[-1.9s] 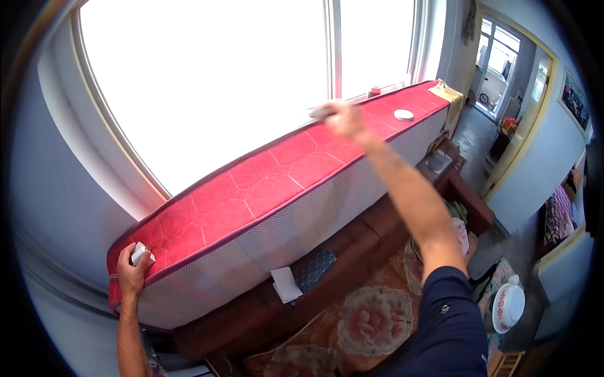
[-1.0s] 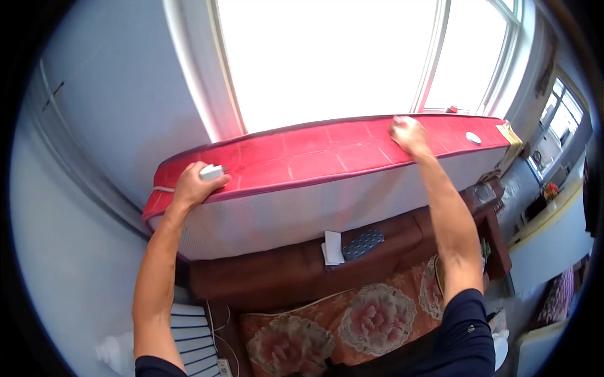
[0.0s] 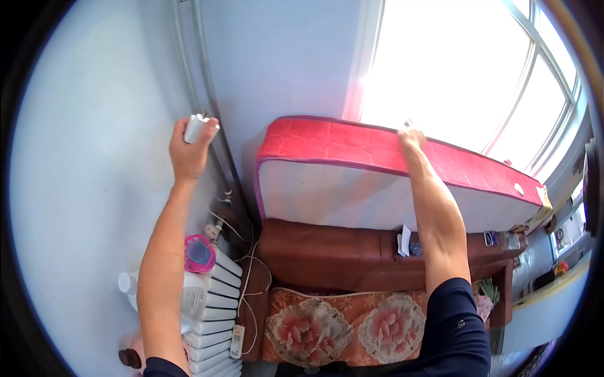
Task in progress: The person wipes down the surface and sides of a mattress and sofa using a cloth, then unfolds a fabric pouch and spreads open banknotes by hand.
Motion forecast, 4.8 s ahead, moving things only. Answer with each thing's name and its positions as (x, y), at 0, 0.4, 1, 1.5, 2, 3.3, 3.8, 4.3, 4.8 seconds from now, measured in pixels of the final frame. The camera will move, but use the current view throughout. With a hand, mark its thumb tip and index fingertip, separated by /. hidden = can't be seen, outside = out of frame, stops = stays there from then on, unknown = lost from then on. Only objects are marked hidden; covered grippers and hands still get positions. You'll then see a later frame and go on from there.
small brownish wiping cloth: (408, 126) (244, 131) (302, 146) (303, 147) (309, 150) (262, 124) (257, 146) (267, 153) (397, 149)
white chargers with cables: (199, 128) (199, 138) (199, 131) (191, 132) (201, 137) (193, 153) (199, 161) (210, 148) (301, 56)
left hand: (223, 119)/(210, 121) (221, 124)/(211, 124) (208, 119)/(199, 122) (202, 119)/(195, 124) (213, 125)/(204, 130) (201, 139)/(197, 144) (205, 147)/(202, 151) (222, 137)/(213, 139) (325, 60)/(316, 54)
right hand: (399, 127)/(405, 128) (277, 118)/(271, 112) (290, 139)/(291, 140) (293, 142)/(290, 140) (317, 151)/(304, 148) (273, 122)/(268, 123) (263, 138)/(256, 143) (308, 147)/(298, 150) (409, 152)/(404, 146)

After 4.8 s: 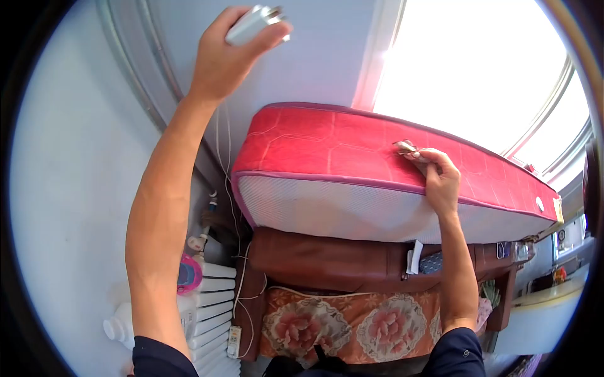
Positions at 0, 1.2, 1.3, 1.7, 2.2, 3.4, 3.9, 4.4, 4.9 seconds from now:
small brownish wiping cloth: (411, 153) (410, 152) (408, 150) (413, 150) (424, 149) (433, 149) (424, 153) (420, 157) (522, 186)
white chargers with cables: (255, 25) (369, 150) stops
left hand: (298, 26)/(286, 17) (235, 134)/(229, 122) (211, 172)/(208, 167) (250, 225)/(237, 204) (252, 219)/(250, 211) (243, 249)/(240, 246) (290, 311)/(288, 306) (431, 187)/(429, 176) (429, 161)/(417, 157)
right hand: (427, 158)/(420, 149) (430, 155)/(423, 142) (430, 154)/(423, 141) (430, 154)/(423, 141) (434, 151)/(427, 141) (438, 148)/(435, 138) (426, 151)/(422, 140) (432, 163)/(426, 156) (508, 180)/(505, 180)

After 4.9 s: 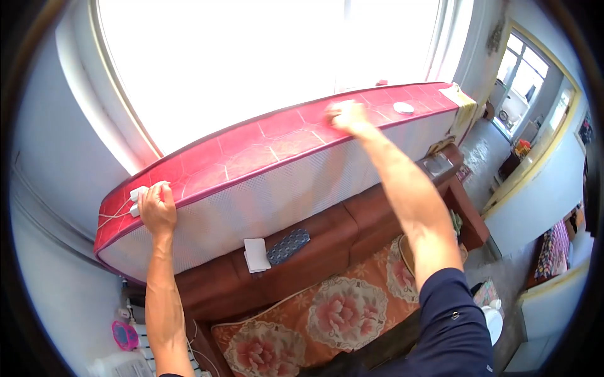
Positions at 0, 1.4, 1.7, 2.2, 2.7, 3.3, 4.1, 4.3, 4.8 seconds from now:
small brownish wiping cloth: (335, 111) (341, 103) (325, 115) (324, 122) (407, 77) (402, 91) (374, 112) (422, 88) (366, 118)
round white lid: (404, 108) (404, 108) (404, 108) (404, 108) (404, 108) (402, 106) (309, 118) (313, 112) (310, 118)
left hand: (161, 185)/(162, 186) (269, 142)/(263, 151) (269, 147)/(265, 152) (271, 147)/(266, 151) (271, 148)/(263, 152) (409, 109)/(388, 101) (317, 117)/(292, 109) (322, 113)/(296, 106) (318, 117)/(293, 109)
right hand: (306, 120)/(308, 122) (326, 114)/(326, 116) (345, 104)/(341, 107) (339, 122)/(332, 120) (406, 86)/(404, 83) (407, 93)/(405, 90) (396, 103)/(389, 103) (419, 89)/(419, 91) (389, 113)/(377, 112)

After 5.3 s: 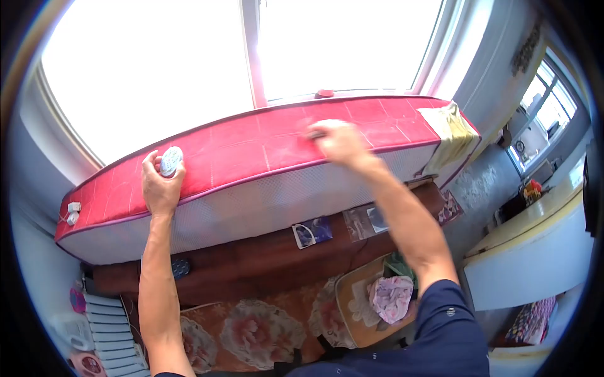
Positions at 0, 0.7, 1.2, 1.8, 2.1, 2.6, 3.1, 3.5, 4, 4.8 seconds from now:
small brownish wiping cloth: (314, 134) (360, 116) (413, 110) (377, 107) (363, 111) (265, 126) (400, 115) stops
round white lid: (171, 161) (171, 161) (167, 165) (169, 164) (168, 165) (169, 165) (170, 164) (175, 166) (345, 128) (348, 134)
left hand: (176, 165)/(152, 155) (173, 165)/(154, 154) (172, 165)/(154, 154) (175, 165)/(156, 153) (172, 166)/(156, 154) (175, 166)/(157, 154) (175, 165)/(157, 152) (178, 164)/(162, 148) (345, 137)/(320, 108) (350, 139)/(314, 124)
right hand: (298, 138)/(284, 136) (352, 121)/(343, 120) (411, 113)/(413, 116) (374, 113)/(373, 111) (355, 121)/(362, 107) (275, 131)/(275, 133) (402, 117)/(400, 116) (404, 115)/(404, 118) stops

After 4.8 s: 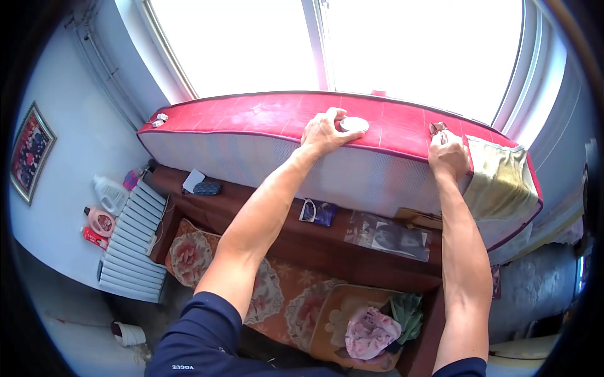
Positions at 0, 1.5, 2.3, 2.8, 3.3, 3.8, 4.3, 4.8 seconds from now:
small brownish wiping cloth: (438, 130) (522, 259) (418, 131) (567, 181) (509, 144) (532, 165) (521, 164) (510, 164)
yellow towel: (498, 177) (514, 191) (266, 317) (281, 342) (325, 344) (366, 315) (518, 160) (459, 169)
left hand: (361, 133)/(340, 112) (501, 173)/(481, 168) (256, 322)/(273, 287) (237, 340)/(253, 317) (304, 340)/(321, 321) (394, 292)/(411, 276) (513, 114)/(500, 96) (438, 135)/(432, 119)
right hand: (440, 133)/(446, 137) (530, 270)/(528, 261) (421, 139)/(417, 133) (560, 170)/(559, 162) (527, 163)/(523, 159) (532, 178)/(528, 168) (519, 174)/(514, 167) (520, 170)/(515, 162)

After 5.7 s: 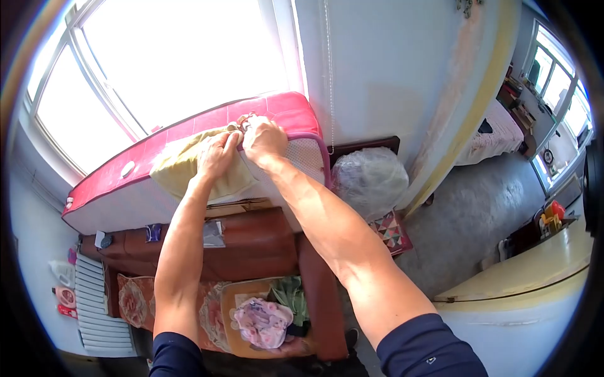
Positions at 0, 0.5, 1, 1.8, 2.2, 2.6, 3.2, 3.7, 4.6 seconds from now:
small brownish wiping cloth: (244, 122) (290, 118) (289, 116) (265, 88) (313, 91) (320, 149) (314, 136) (286, 116) (324, 120)
yellow towel: (193, 164) (193, 165) (205, 155) (202, 149) stops
left hand: (234, 132)/(232, 134) (231, 127)/(230, 132) (240, 106)/(242, 109) (255, 118)/(245, 118) (255, 118)/(245, 119) (254, 118)/(246, 120) (250, 119)/(244, 122) stops
right hand: (245, 123)/(248, 119) (311, 117)/(308, 117) (302, 119)/(296, 113) (281, 89)/(278, 90) (308, 91)/(303, 86) (323, 152)/(319, 145) (320, 146)/(317, 138) (315, 122)/(309, 113) (340, 109)/(330, 110)

